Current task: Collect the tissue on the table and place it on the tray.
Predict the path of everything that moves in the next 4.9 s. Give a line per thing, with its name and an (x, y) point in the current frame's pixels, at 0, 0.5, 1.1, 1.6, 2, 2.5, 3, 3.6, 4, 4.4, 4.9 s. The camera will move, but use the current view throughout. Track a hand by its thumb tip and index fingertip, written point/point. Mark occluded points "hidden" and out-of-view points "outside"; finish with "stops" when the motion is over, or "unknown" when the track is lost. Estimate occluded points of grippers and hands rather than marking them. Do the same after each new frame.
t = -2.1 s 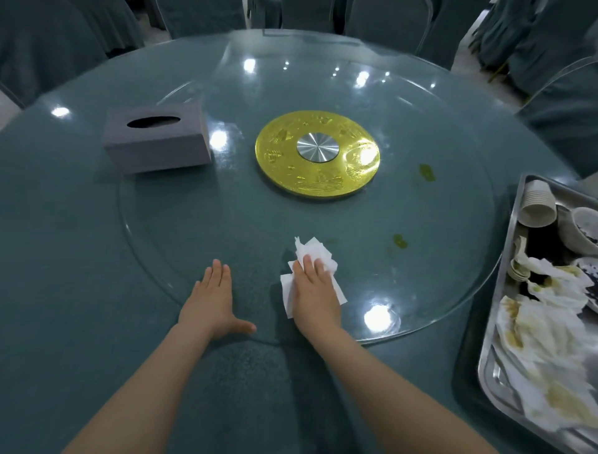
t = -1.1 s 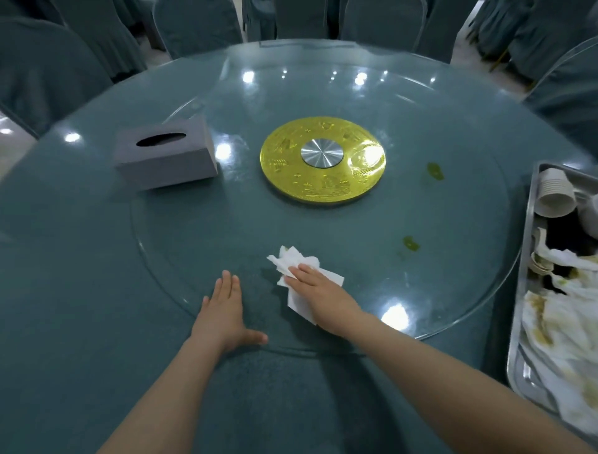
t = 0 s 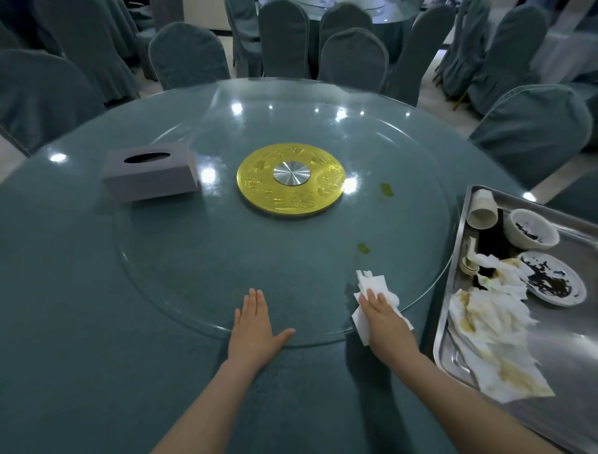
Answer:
white paper tissue: (377, 301) (370, 280) (264, 276) (363, 279) (343, 288) (369, 241) (267, 257) (359, 282) (374, 280) (323, 306) (394, 315)
left hand: (292, 324)/(254, 286) (287, 329)/(245, 286) (250, 330)/(218, 278) (202, 307)/(188, 265) (291, 318)/(244, 276) (255, 323)/(221, 266) (255, 324)/(219, 266) (255, 322)/(220, 265) (259, 321)/(220, 269) (279, 327)/(256, 282) (339, 340)/(326, 297)
right hand: (369, 322)/(361, 284) (370, 297)/(357, 272) (265, 296)/(249, 281) (371, 300)/(349, 279) (341, 309)/(326, 280) (360, 253)/(359, 234) (272, 279)/(253, 260) (374, 303)/(347, 287) (380, 302)/(363, 285) (345, 332)/(315, 312) (422, 350)/(389, 322)

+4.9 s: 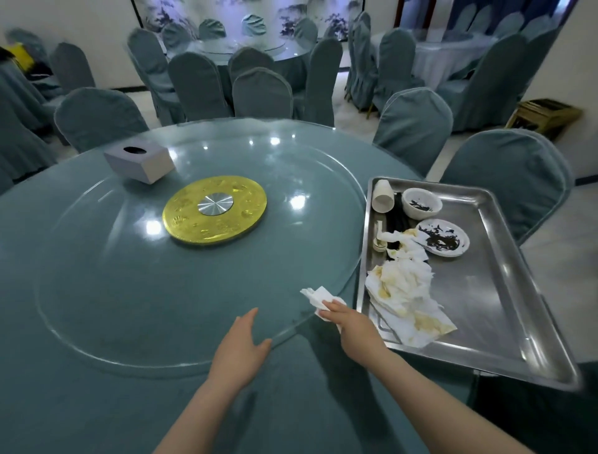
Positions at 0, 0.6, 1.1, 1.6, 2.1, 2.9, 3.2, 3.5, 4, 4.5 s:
white paper tissue: (323, 302) (419, 310) (447, 310) (428, 310) (428, 310) (414, 370) (415, 374) (423, 424) outside outside
stainless steel tray: (448, 270) (448, 270) (448, 270) (427, 270) (428, 275) (424, 314) (417, 319) (420, 352) (424, 362) (498, 410)
left hand: (269, 335)/(253, 302) (415, 316)/(424, 284) (442, 300)/(441, 296) (408, 311)/(402, 289) (366, 328)/(376, 320) (359, 331)/(355, 302) (353, 335)/(355, 300) (355, 379)/(358, 337) (364, 379)/(359, 345) outside/(460, 394)
right hand: (347, 324)/(317, 308) (443, 333)/(436, 322) (474, 325)/(474, 311) (548, 356)/(554, 320) (561, 385)/(562, 327) (558, 384)/(567, 347) (561, 386)/(560, 336) (579, 428)/(578, 383) (597, 407)/(596, 379) outside

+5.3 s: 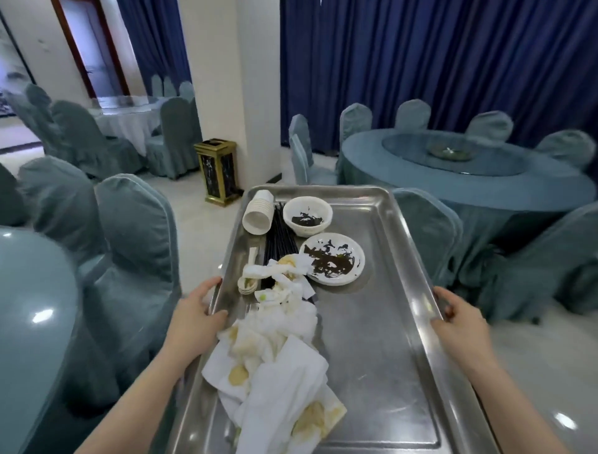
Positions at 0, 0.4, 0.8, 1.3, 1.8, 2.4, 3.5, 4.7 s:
white paper tissue: (282, 393) (394, 313) (451, 257) outside outside outside outside hidden
stainless steel tray: (325, 314) (429, 274) (502, 243) outside outside outside hidden hidden
left hand: (224, 314)/(224, 278) (351, 255)/(353, 231) (429, 210)/(437, 191) (577, 225)/(591, 203) outside outside outside unknown
right hand: (436, 325)/(426, 291) (549, 313)/(543, 284) outside outside outside outside unknown

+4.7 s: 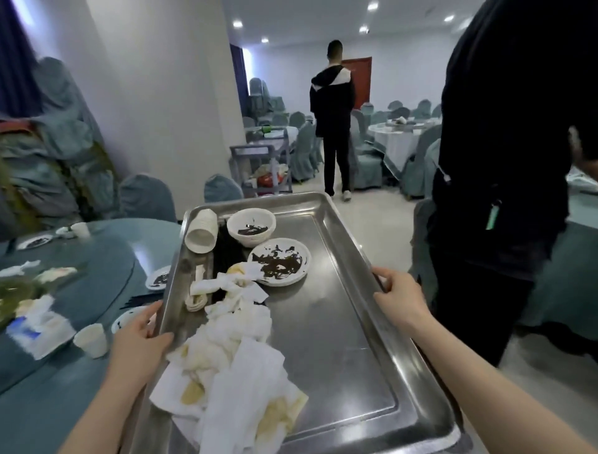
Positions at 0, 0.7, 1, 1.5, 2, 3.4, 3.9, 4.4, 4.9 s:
white paper tissue: (241, 393) (338, 233) (339, 210) (343, 181) (326, 165) (274, 146) (272, 148) (267, 149) (255, 149)
stainless steel tray: (276, 314) (351, 200) (350, 186) (354, 164) (330, 152) (279, 139) (276, 142) (273, 143) (265, 144)
left hand: (174, 336)/(164, 301) (301, 210)/(295, 195) (311, 191)/(304, 181) (322, 167)/(319, 160) (306, 155)/(302, 150) (261, 141)/(257, 138) (259, 145)/(255, 142) (254, 146)/(251, 146) (250, 141)/(250, 140)
right hand: (381, 297)/(364, 269) (410, 194)/(401, 182) (394, 180)/(392, 170) (388, 161)/(386, 154) (357, 147)/(353, 142) (295, 135)/(293, 134) (289, 137)/(289, 136) (286, 139)/(285, 139) (278, 142)/(278, 143)

